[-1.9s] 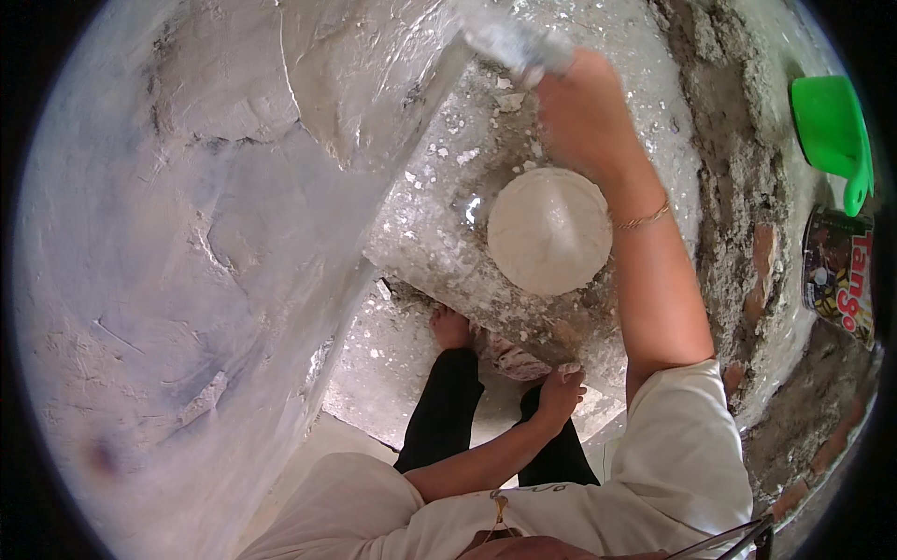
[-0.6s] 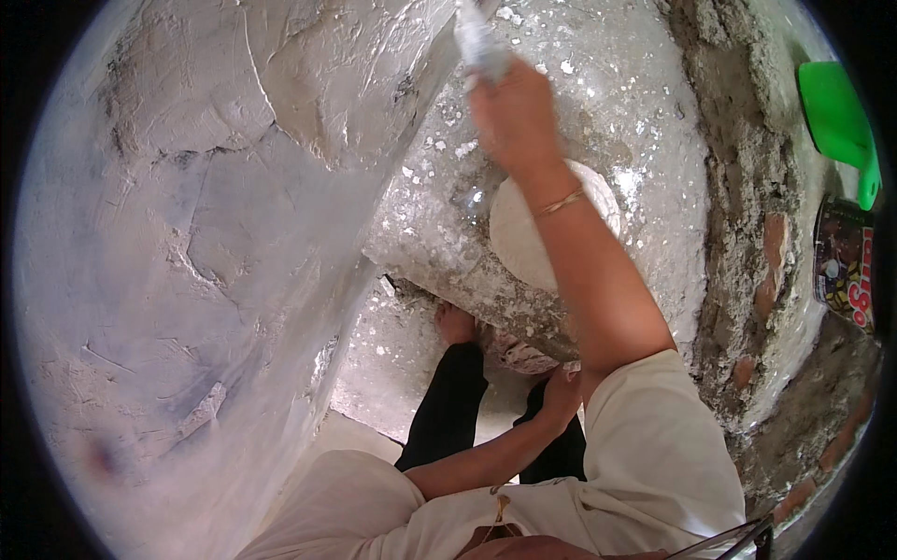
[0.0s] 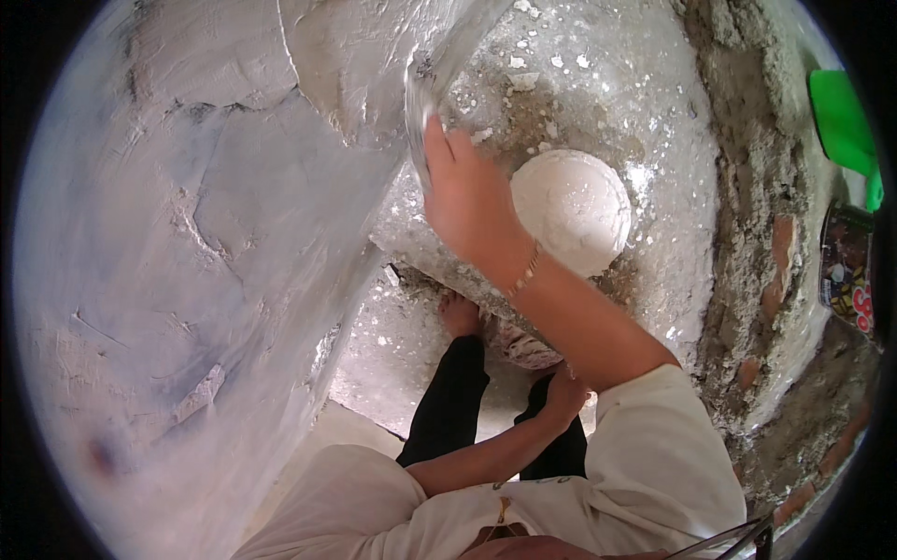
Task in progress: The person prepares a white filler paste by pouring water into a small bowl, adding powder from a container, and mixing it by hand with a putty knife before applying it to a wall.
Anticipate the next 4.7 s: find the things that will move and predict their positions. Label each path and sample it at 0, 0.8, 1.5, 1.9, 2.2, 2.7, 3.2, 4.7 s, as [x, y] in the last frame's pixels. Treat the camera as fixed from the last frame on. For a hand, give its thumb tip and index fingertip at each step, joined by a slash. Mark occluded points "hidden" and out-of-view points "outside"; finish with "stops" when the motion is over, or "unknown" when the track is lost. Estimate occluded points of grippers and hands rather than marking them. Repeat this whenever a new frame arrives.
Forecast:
flat metal putty scraper: [418, 119] [551, 97] [508, 111] [511, 89] [512, 105] [433, 203] [439, 168] [444, 260]
left hand: [591, 370]/[585, 357] [594, 373]/[593, 368] [599, 371]/[588, 355] [595, 373]/[586, 357] [599, 369]/[590, 357] [605, 382]/[595, 364] [607, 387]/[597, 369] [608, 388]/[600, 370]
right hand: [445, 173]/[436, 117] [567, 111]/[559, 96] [501, 149]/[483, 131] [485, 131]/[480, 127] [492, 147]/[484, 138] [430, 217]/[423, 204] [432, 222]/[423, 204] [434, 299]/[423, 278]

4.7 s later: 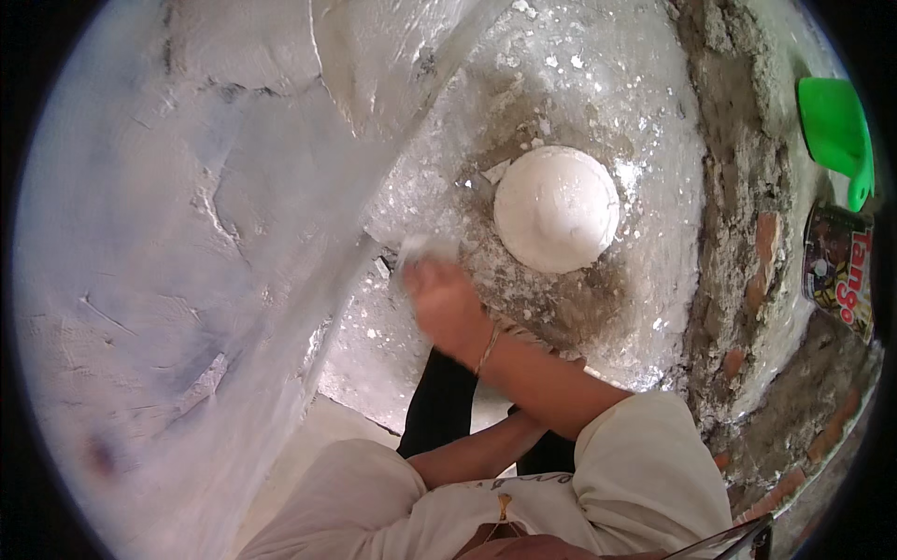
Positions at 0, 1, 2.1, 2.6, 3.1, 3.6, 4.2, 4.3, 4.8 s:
flat metal putty scraper: [428, 252] [430, 206] [564, 220] [596, 195] outside outside [566, 14] outside [535, 18]
left hand: [591, 376]/[582, 358] [580, 374]/[581, 363] [568, 348]/[562, 342] [573, 349]/[563, 345] [577, 355]/[571, 345] [579, 353]/[572, 343] [583, 360]/[572, 344] stops
right hand: [418, 290]/[407, 270] [439, 204]/[450, 198] [564, 251]/[555, 218] [617, 193]/[609, 180] outside [537, 16]/outside [512, 50]/outside [467, 10]/outside [513, 75]/[538, 3]

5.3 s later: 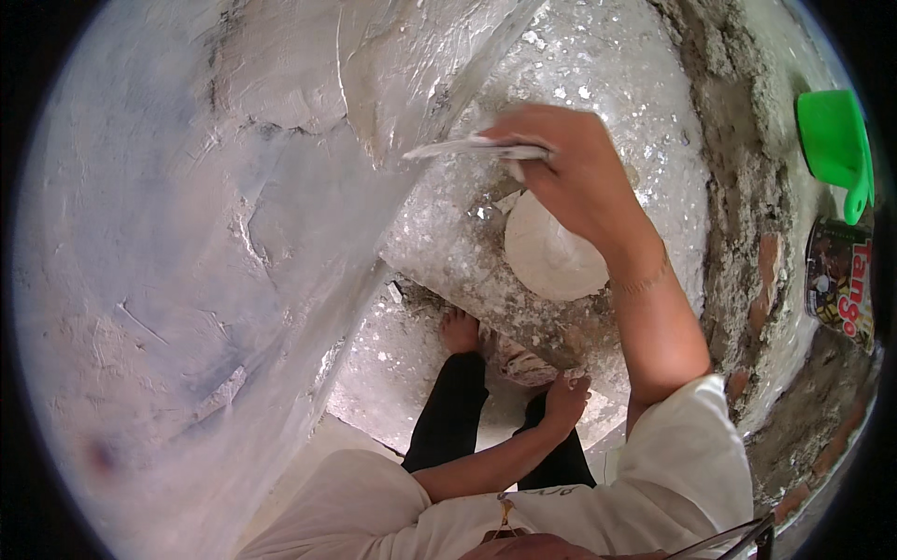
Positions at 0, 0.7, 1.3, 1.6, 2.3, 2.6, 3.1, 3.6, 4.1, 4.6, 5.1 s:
flat metal putty scraper: [476, 150] [501, 46] [528, 28] [538, 44] [631, 213] [610, 210] stops
right hand: [524, 144]/[491, 125] [516, 51]/[510, 36] [537, 26]/[545, 19] [558, 46]/[563, 37] [643, 203]/[644, 185] [632, 231]/[657, 197] [581, 292]/[601, 260] [555, 291]/[563, 263] [543, 271]/[536, 244] [554, 273]/[547, 244] [585, 272]/[575, 260]

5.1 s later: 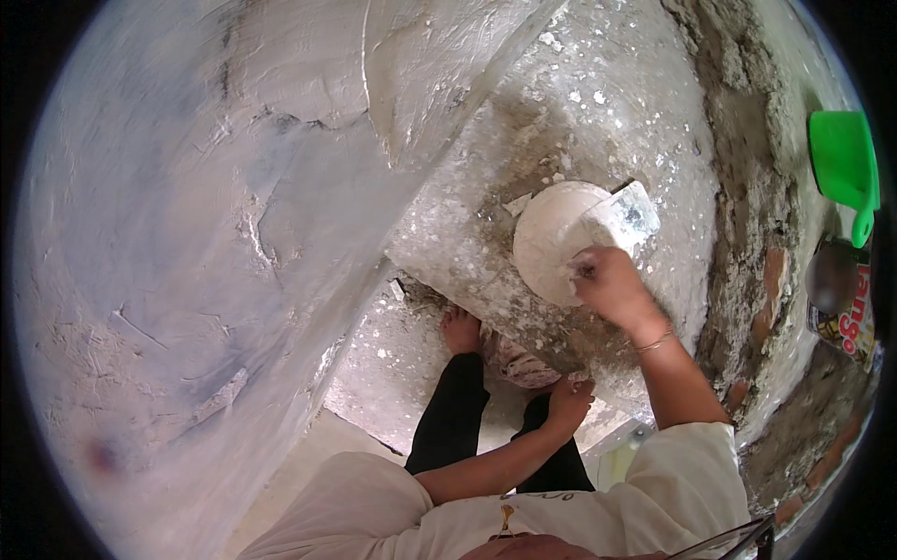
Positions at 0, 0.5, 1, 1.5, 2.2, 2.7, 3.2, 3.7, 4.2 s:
right hand: [590, 278]/[579, 265] [518, 19]/outside [479, 97]/[495, 27] [420, 131]/[455, 28] [406, 38]/outside [415, 11]/outside outside [380, 24]/outside [450, 23]/outside

